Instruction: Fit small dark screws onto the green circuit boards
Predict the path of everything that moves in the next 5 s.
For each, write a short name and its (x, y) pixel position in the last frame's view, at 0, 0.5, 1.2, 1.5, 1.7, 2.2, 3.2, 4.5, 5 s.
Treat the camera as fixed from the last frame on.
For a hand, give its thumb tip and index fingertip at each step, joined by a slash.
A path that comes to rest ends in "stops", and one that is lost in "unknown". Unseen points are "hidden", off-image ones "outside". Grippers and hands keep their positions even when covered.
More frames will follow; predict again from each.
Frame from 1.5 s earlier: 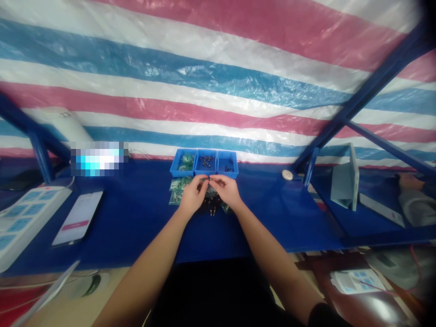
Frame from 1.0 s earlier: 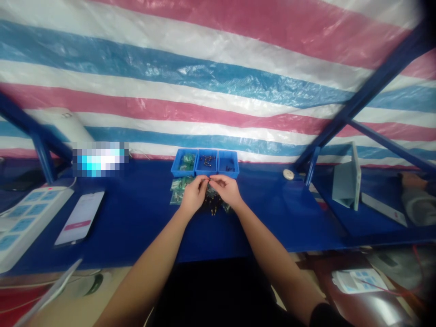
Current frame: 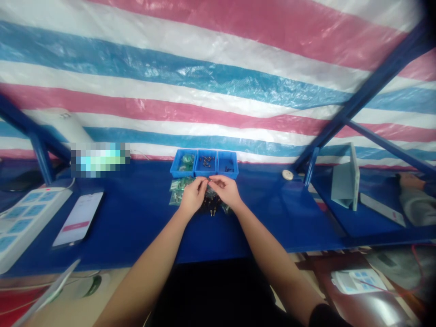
right hand: (211, 184)/(209, 178) (210, 184)/(209, 178) (211, 183)/(210, 178) (210, 184)/(209, 178) (210, 184)/(210, 178) (211, 184)/(209, 178) (212, 181)/(211, 176) (222, 189)/(217, 187) (223, 195)/(221, 186)

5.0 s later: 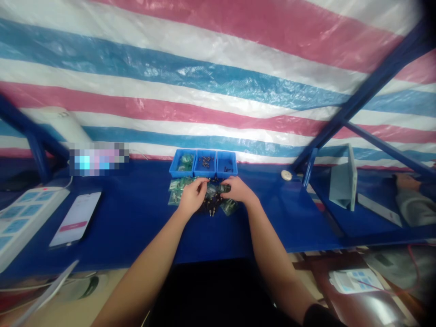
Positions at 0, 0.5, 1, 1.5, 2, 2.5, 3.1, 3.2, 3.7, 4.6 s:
small green circuit board: (217, 188) (218, 178) (210, 181) stops
left hand: (206, 184)/(209, 182) (207, 183)/(208, 178) (205, 181)/(205, 181) (204, 181)/(204, 180) (204, 181)/(204, 180) (204, 182)/(205, 180) (205, 182)/(205, 180) (205, 182)/(205, 180) (205, 182)/(205, 179) (203, 180)/(199, 171)
right hand: (222, 195)/(221, 186) (224, 174)/(222, 173) (216, 180)/(217, 178) stops

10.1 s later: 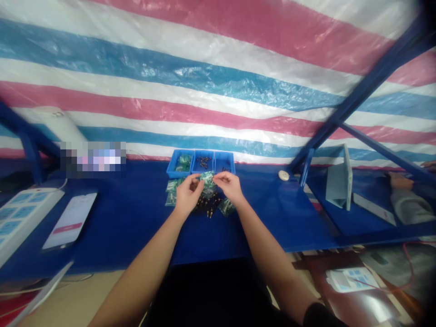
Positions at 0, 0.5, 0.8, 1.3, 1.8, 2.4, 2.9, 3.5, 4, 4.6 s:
small green circuit board: (208, 179) (206, 180) (205, 178) (181, 163) stops
left hand: (204, 183)/(201, 176) (199, 180)/(201, 180) (200, 180)/(198, 177) (175, 161)/(172, 158) (186, 164)/(182, 166) (212, 189)/(212, 191) (218, 199)/(215, 197) (220, 199)/(219, 192) (208, 187)/(210, 182) (208, 185)/(210, 184)
right hand: (214, 179)/(215, 178) (215, 179)/(212, 177) (213, 180)/(210, 177) (215, 180)/(211, 178) (211, 189)/(207, 186) (215, 189)/(209, 186) (221, 186)/(213, 184) (218, 186)/(213, 185) (217, 183)/(213, 178) (212, 186)/(209, 181)

